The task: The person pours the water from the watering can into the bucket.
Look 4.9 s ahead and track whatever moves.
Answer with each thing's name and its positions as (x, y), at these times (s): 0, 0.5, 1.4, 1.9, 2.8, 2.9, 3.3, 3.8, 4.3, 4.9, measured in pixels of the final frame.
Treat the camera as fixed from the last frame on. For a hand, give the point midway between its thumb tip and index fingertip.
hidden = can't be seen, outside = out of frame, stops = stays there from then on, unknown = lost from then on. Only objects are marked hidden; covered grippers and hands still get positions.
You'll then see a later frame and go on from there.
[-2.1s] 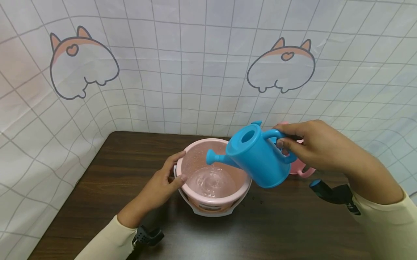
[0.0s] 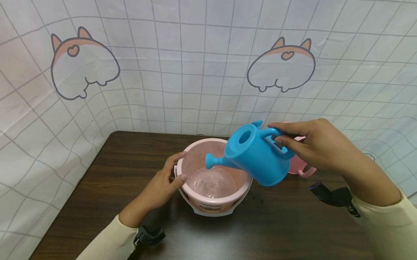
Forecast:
right hand: (271, 135) (271, 134) (269, 134) (268, 134) (268, 134) (267, 134) (266, 134) (264, 134) (263, 132) (261, 132)

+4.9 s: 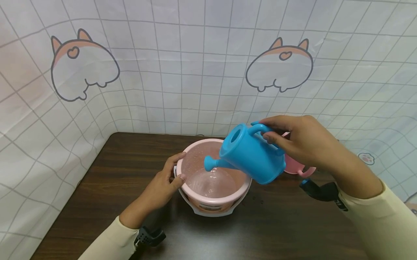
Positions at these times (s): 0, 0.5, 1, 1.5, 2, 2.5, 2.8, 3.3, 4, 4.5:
blue watering can: (252, 155) (250, 154) (248, 154) (246, 155) (244, 156) (242, 155) (243, 155) (245, 156) (253, 156) (261, 158)
right hand: (259, 131) (254, 131) (248, 130) (242, 132) (234, 133) (229, 131) (229, 132) (233, 132) (257, 134) (281, 145)

